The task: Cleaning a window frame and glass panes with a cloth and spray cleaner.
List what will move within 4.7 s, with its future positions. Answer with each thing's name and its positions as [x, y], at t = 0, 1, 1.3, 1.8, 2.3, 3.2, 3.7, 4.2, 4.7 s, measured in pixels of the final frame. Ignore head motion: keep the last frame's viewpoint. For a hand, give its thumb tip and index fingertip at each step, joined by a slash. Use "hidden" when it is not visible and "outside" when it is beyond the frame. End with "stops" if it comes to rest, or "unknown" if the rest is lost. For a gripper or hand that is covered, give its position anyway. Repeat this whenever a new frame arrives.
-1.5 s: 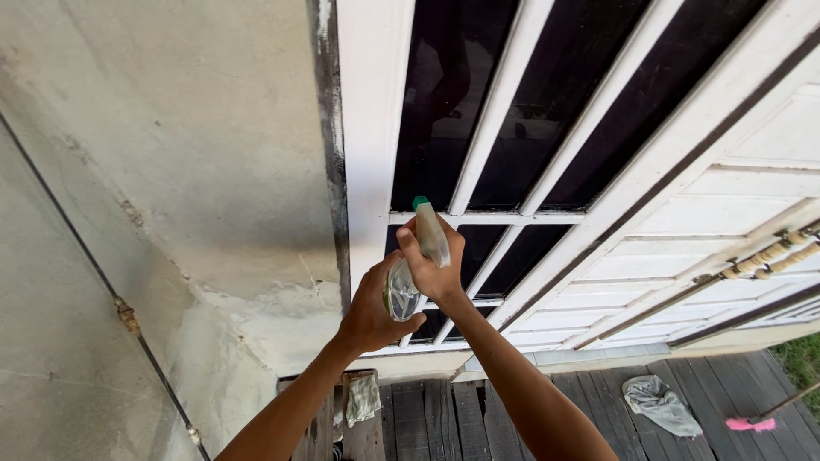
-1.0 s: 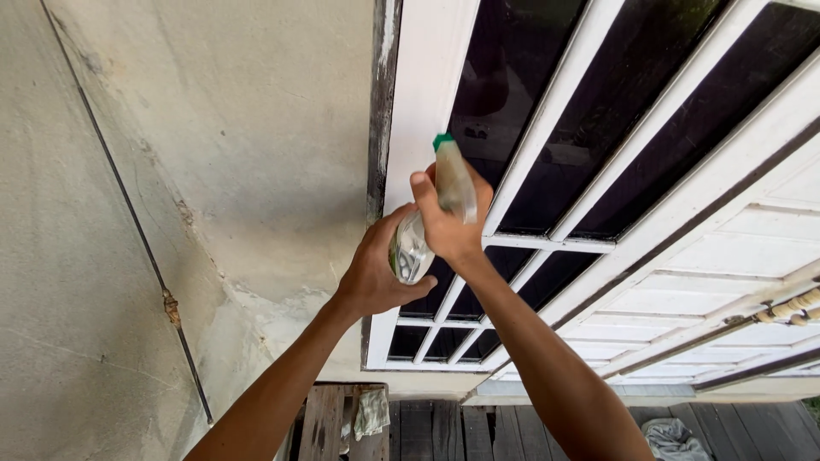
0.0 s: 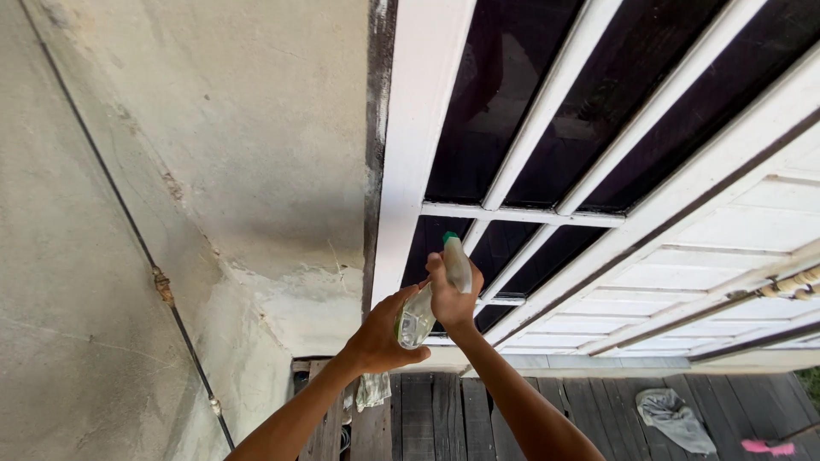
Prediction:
clear spray bottle with green nozzle: [428, 300] [578, 372] [569, 377] [467, 336] [382, 313] [375, 366] [392, 384] [400, 362] [400, 373]
left hand: [427, 356]/[412, 287] [552, 430]/[553, 351] [542, 434]/[547, 355] [476, 367]/[476, 323] [382, 345]/[384, 302] [379, 382]/[377, 360] [409, 380]/[397, 350] [414, 359]/[408, 347] [413, 370]/[413, 360]
right hand: [431, 256]/[431, 266] [618, 328]/[598, 338] [605, 341]/[591, 341] [471, 296]/[472, 298] [360, 317]/[372, 290] [365, 383]/[372, 355] [386, 376]/[396, 351] [398, 381]/[407, 348] [393, 394]/[404, 361]

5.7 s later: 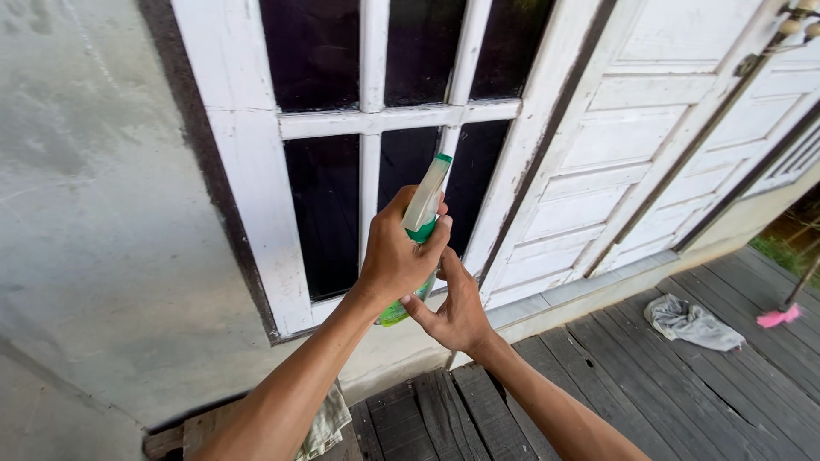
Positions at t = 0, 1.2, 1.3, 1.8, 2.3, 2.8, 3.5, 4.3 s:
clear spray bottle with green nozzle: [415, 243] [333, 309] [322, 320] [273, 339] [239, 361] [234, 406] [215, 380] [223, 395]
left hand: [447, 220]/[439, 201] [359, 287]/[354, 271] [349, 297]/[344, 283] [297, 312]/[291, 295] [268, 329]/[261, 319] [262, 371]/[252, 358] [242, 346]/[233, 335] [252, 370]/[244, 342]
right hand: [402, 299]/[420, 247] [337, 347]/[347, 312] [328, 356]/[336, 320] [292, 375]/[298, 338] [263, 390]/[263, 357] [258, 427]/[258, 402] [239, 403]/[243, 373] [245, 412]/[246, 386]

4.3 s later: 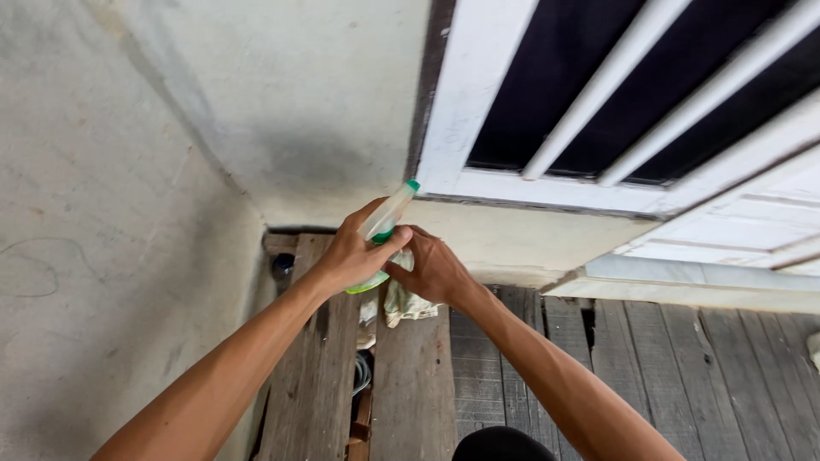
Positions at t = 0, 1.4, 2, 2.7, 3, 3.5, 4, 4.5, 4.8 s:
clear spray bottle with green nozzle: [377, 246] [307, 262] stops
beige-green checked cloth: [407, 296] [407, 296] [407, 296] [406, 277] [423, 244] [464, 185] outside hidden hidden
left hand: [410, 233]/[403, 201] [340, 325]/[315, 305] [407, 282]/[400, 251] [404, 265]/[399, 259] [415, 208]/[407, 202] [463, 156]/[450, 142] outside unknown
right hand: [386, 269]/[390, 245] [385, 255]/[382, 228] [429, 282]/[429, 251] [421, 268]/[426, 256] [434, 225]/[437, 218] [477, 154]/[471, 153] outside unknown

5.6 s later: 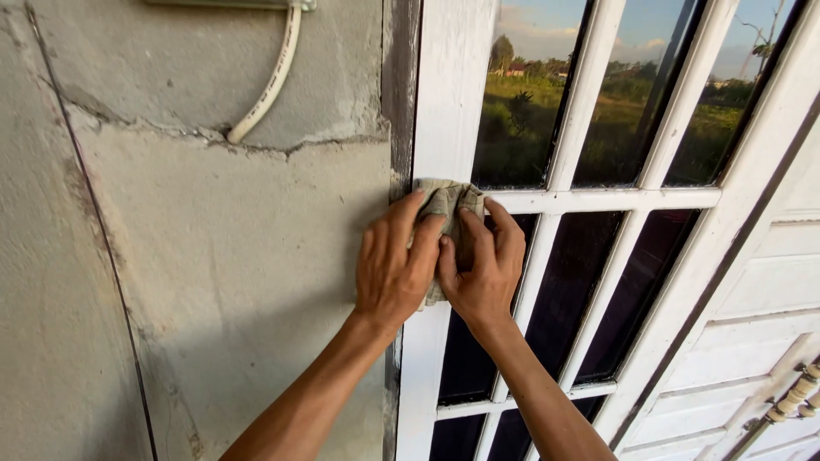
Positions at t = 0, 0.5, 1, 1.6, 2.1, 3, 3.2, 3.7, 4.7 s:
beige-green checked cloth: [443, 233] [430, 213] [425, 227] [426, 280] [424, 306] [418, 303] [422, 327] [421, 371] [421, 244]
left hand: [435, 237]/[436, 217] [420, 243]/[429, 203] [419, 258]/[423, 217] [426, 303]/[431, 272] [427, 329]/[432, 298] [433, 316]/[436, 290] [431, 342]/[435, 317] [427, 389]/[430, 366] [429, 256]/[436, 215]
right hand: [450, 236]/[468, 211] [434, 226]/[439, 191] [435, 240]/[435, 208] [439, 287]/[443, 264] [436, 315]/[440, 290] [438, 304]/[439, 284] [437, 326]/[437, 308] [436, 377]/[435, 363] [440, 250]/[440, 212]

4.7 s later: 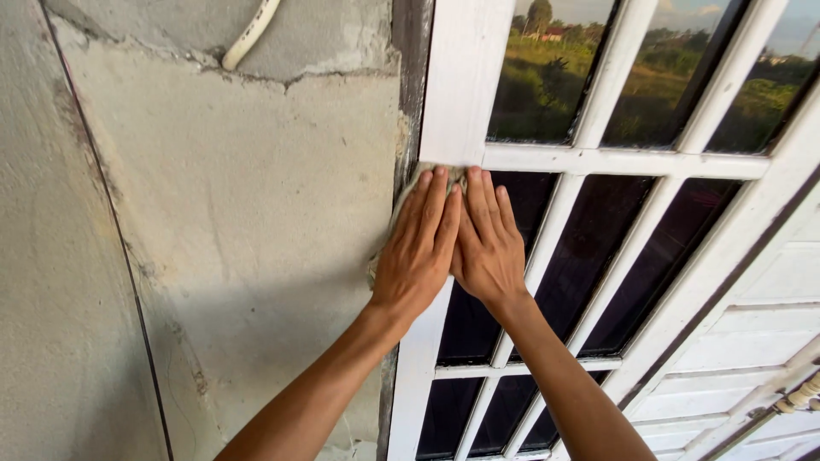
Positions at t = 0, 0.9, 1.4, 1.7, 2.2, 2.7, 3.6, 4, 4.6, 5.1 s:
beige-green checked cloth: [436, 214] [436, 287] [432, 341] [428, 364] [423, 371] [431, 290] [439, 253] [428, 305] [420, 360] [416, 383]
left hand: [443, 227]/[452, 185] [441, 304]/[451, 273] [439, 355]/[445, 331] [435, 380]/[440, 356] [427, 386]/[436, 362] [439, 306]/[450, 272] [445, 269]/[462, 238] [433, 319]/[443, 292] [431, 371]/[437, 349] [429, 399]/[433, 375]
right hand: [454, 222]/[457, 182] [450, 292]/[452, 269] [446, 347]/[447, 329] [442, 372]/[441, 355] [442, 389]/[438, 363] [455, 303]/[453, 269] [464, 263]/[458, 234] [446, 313]/[445, 289] [439, 368]/[438, 350] [443, 398]/[436, 376]

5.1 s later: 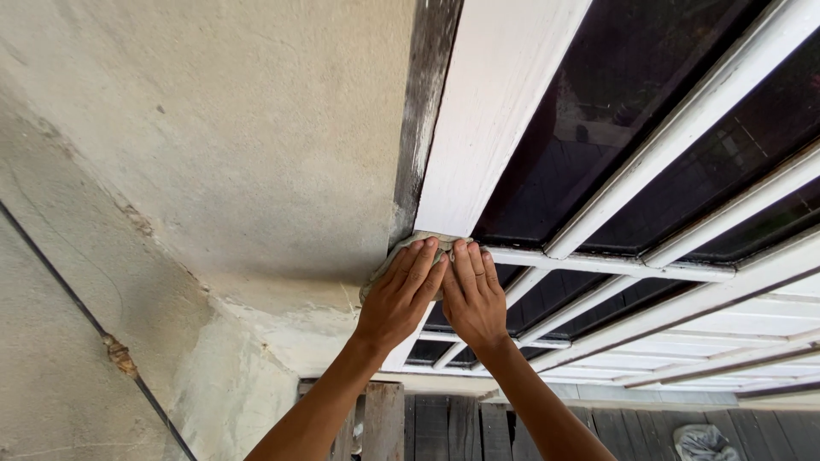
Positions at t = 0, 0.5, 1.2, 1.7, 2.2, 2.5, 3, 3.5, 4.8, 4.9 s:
beige-green checked cloth: [419, 257] [431, 199] outside outside [447, 130] [435, 189] [415, 255] [420, 258] [428, 378] [430, 379]
left hand: [433, 278]/[442, 254] [447, 215]/[474, 182] [508, 8]/outside [505, 12]/outside [464, 160]/[501, 106] [449, 206]/[479, 177] [429, 273]/[445, 250] [426, 280]/[443, 259] [440, 334]/[455, 303] [437, 335]/[450, 306]
right hand: [450, 277]/[445, 253] [470, 219]/[471, 181] [560, 19]/outside [562, 31]/outside [489, 158]/[496, 108] [469, 206]/[475, 174] [444, 271]/[447, 250] [445, 277]/[443, 256] [468, 386]/[482, 338] [463, 406]/[467, 348]

